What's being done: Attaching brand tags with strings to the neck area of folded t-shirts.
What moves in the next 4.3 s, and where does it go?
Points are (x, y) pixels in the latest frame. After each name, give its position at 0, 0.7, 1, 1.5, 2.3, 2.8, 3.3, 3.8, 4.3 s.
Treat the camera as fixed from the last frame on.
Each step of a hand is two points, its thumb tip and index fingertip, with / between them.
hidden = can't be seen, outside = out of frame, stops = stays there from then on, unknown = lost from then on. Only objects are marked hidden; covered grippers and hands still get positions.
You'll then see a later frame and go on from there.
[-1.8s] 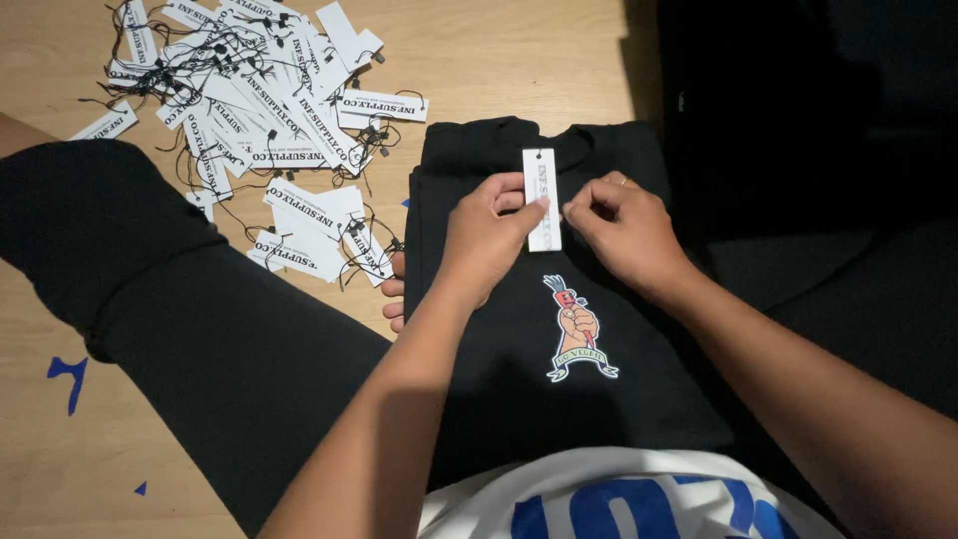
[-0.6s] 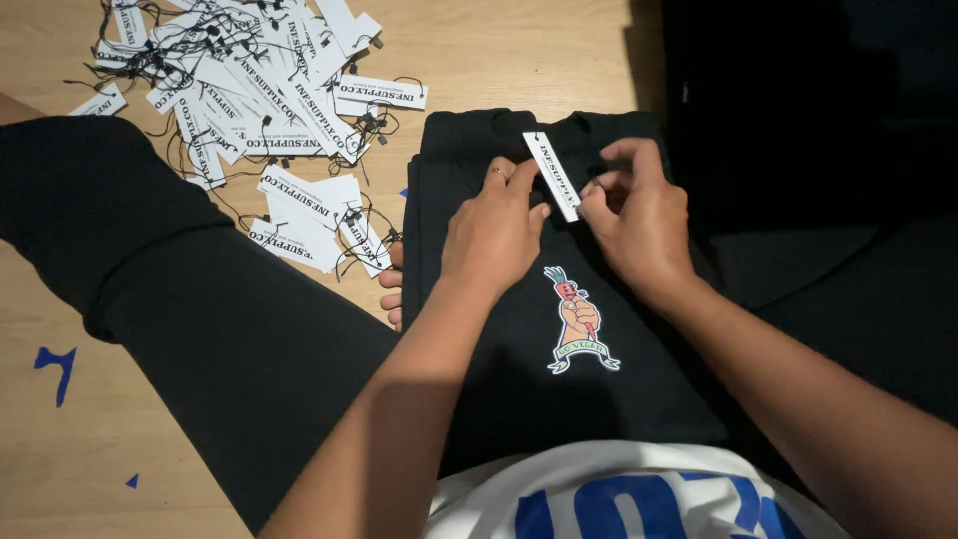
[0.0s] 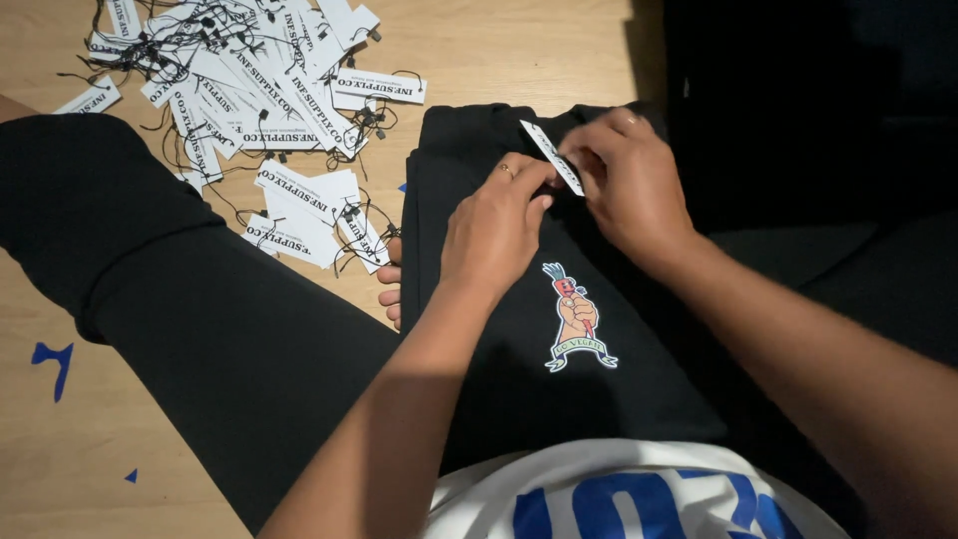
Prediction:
white brand tag with black string: (552, 157) (553, 154) (552, 156) (547, 157) (535, 159) (549, 154) (497, 147) stops
left hand: (541, 201)/(554, 181) (542, 202)/(545, 166) (548, 205)/(543, 186) (561, 213)/(550, 186) (555, 212)/(543, 194) (561, 203)/(549, 187) (553, 196)/(560, 183) (559, 191)/(551, 190) (521, 181)/(516, 143)
right hand: (573, 158)/(564, 155) (547, 179)/(556, 189) (552, 197)/(560, 187) (570, 197)/(571, 170) (569, 210)/(570, 201) (572, 190)/(572, 172) (557, 211)/(547, 166) (557, 214)/(556, 199) (545, 202)/(560, 195)

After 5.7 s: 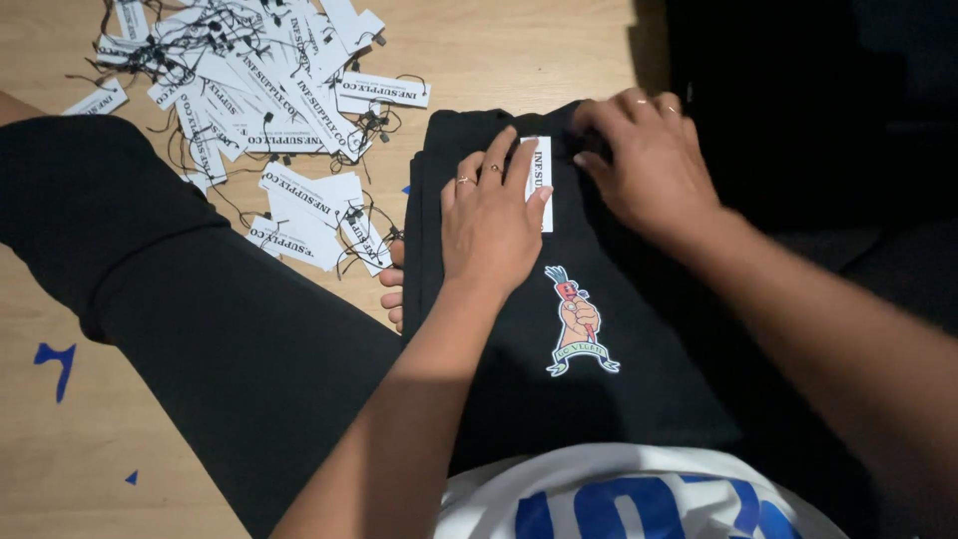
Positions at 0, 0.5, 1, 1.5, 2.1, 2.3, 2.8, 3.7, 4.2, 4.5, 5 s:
white brand tag with black string: (539, 183) (534, 166) (534, 166) (536, 151) (537, 149) (539, 151) (540, 156) (540, 167) stops
left hand: (541, 189)/(530, 142) (546, 169)/(491, 135) (559, 231)/(538, 159) (547, 183)/(539, 149) (547, 178)/(540, 149) (551, 182)/(541, 152) (555, 186)/(542, 156) (524, 159)/(484, 115) (473, 185)/(434, 144) (449, 182)/(411, 165) (441, 173)/(417, 160)
right hand: (581, 159)/(578, 127) (559, 184)/(599, 123) (568, 208)/(563, 158) (562, 218)/(551, 149) (542, 217)/(539, 170) (544, 218)/(542, 184) (561, 214)/(548, 185) (585, 179)/(603, 124) (602, 187)/(640, 147) (635, 196)/(657, 142) (647, 170)/(663, 128)

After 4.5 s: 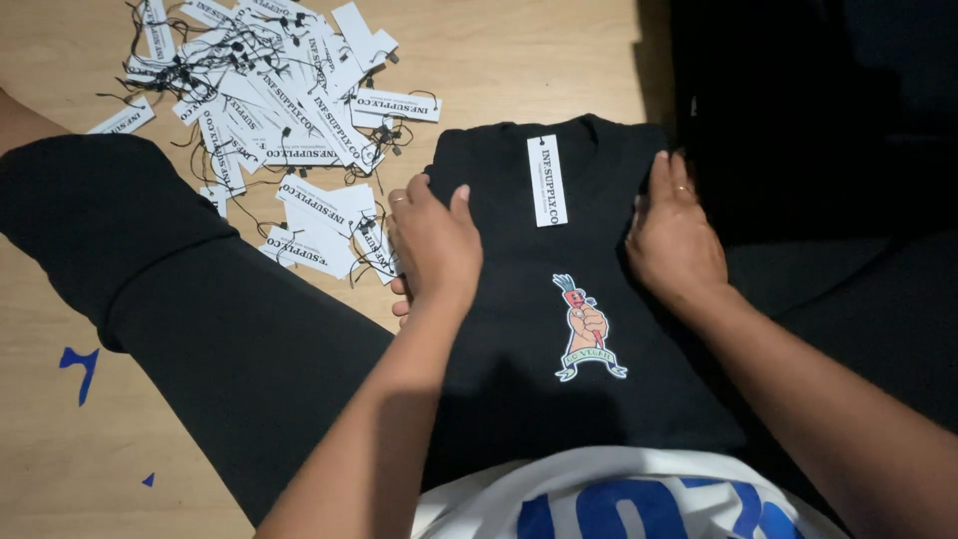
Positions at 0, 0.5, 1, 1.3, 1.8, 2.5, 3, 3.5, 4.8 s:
white brand tag with black string: (548, 181) (548, 181) (548, 181) (548, 181) (548, 181) (535, 181) (535, 159) (537, 174) (539, 177)
left hand: (458, 195)/(421, 180) (450, 187)/(427, 175) (448, 187)/(434, 173) (452, 182)/(405, 150) (542, 193)/(505, 162) (537, 231)/(530, 172) (531, 193)/(529, 164) (540, 217)/(532, 176) (455, 195)/(425, 199)
right hand: (640, 209)/(661, 156) (652, 183)/(667, 143) (654, 192)/(677, 158) (641, 189)/(704, 114) (551, 211)/(573, 159) (556, 236)/(550, 184) (540, 225)/(547, 167) (548, 228)/(545, 194) (642, 215)/(683, 189)

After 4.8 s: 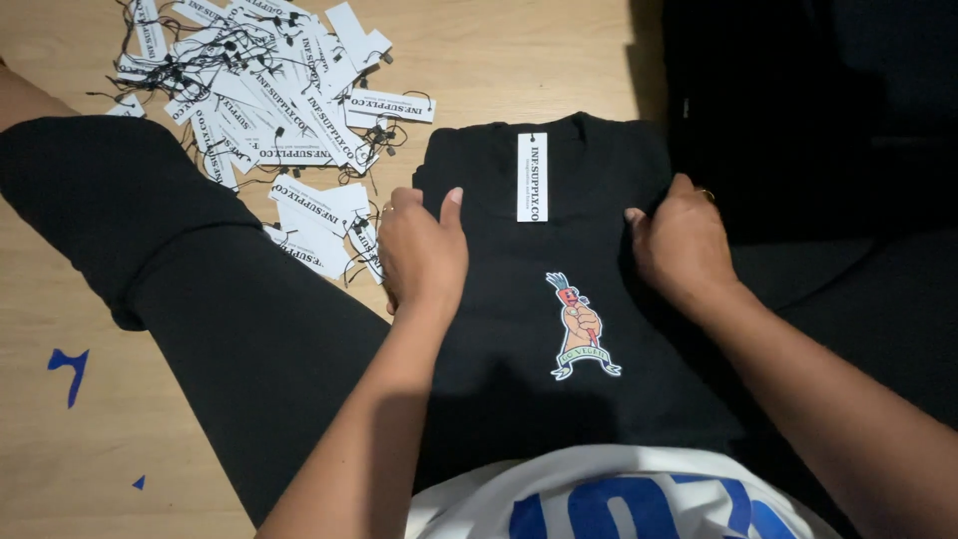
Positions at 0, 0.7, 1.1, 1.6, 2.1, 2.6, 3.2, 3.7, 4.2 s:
white brand tag with black string: (533, 177) (504, 162) (504, 164) (504, 156) outside outside outside stops
folded black t-shirt with carrot-in-fist print: (566, 287) (546, 273) (544, 270) (541, 268) (623, 52) outside outside outside outside
left hand: (449, 195)/(419, 199) (422, 190)/(392, 193) (415, 200)/(397, 136) (445, 230)/(444, 170) outside outside outside outside outside
right hand: (635, 215)/(676, 189) (620, 197)/(665, 183) (621, 200)/(640, 180) (639, 208)/(637, 185) outside outside outside outside outside

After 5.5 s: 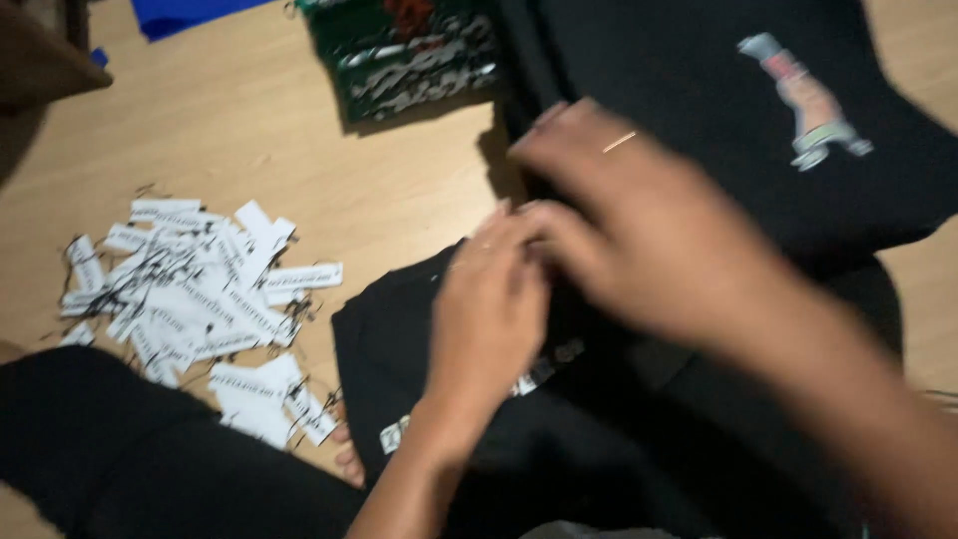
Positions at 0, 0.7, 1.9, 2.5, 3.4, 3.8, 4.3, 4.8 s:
white brand tag with black string: (310, 415) (310, 415) (316, 392) (322, 387) hidden hidden hidden hidden
left hand: (528, 265)/(546, 218) (461, 393)/(442, 350) (333, 391)/(321, 369) (325, 393)/(319, 386) (339, 383)/(337, 389) (303, 384)/(323, 381) (313, 383)/(319, 391) (355, 389)/(343, 396)
right hand: (539, 213)/(521, 158) (468, 402)/(470, 356) (477, 378)/(471, 344) stops

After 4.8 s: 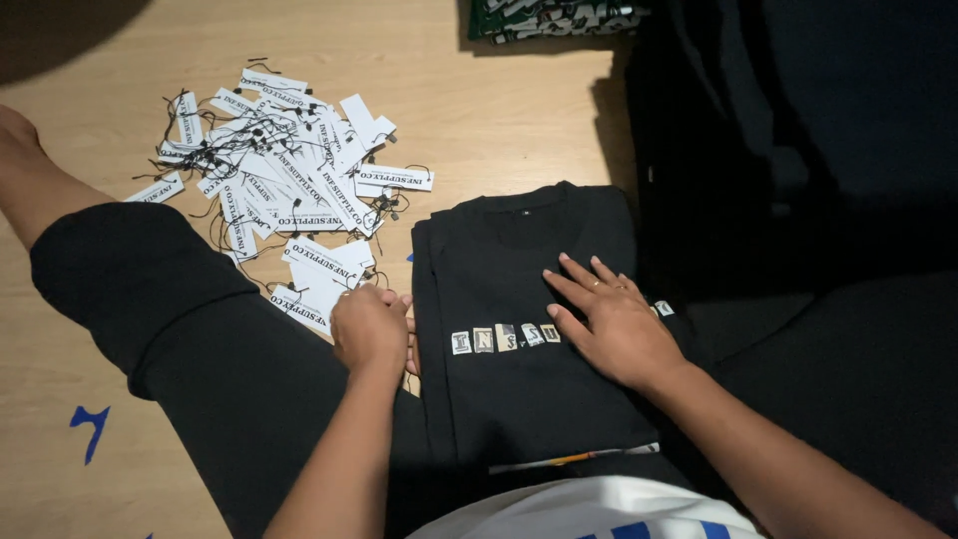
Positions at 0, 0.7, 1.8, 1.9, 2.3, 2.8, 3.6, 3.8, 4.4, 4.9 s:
white brand tag with black string: hidden hidden (384, 285) (376, 283) (399, 298) (427, 317) (402, 330) (378, 307) (415, 274) (388, 271)
left hand: (411, 304)/(398, 309) (367, 261)/(365, 259) (363, 268)/(362, 270) (351, 261)/(352, 264) (455, 263)/(454, 266) (540, 298)/(543, 293) (515, 283)/(510, 283) (482, 281)/(478, 277) (544, 241)/(542, 237) (502, 215)/(500, 207)
right hand: (552, 308)/(547, 279) (551, 309)/(547, 279) (553, 309)/(547, 279) (552, 309)/(547, 279) (552, 309)/(548, 276) (559, 302)/(550, 289) (568, 301)/(570, 309) (555, 276)/(554, 280) (552, 253)/(551, 259) (529, 220)/(524, 199)

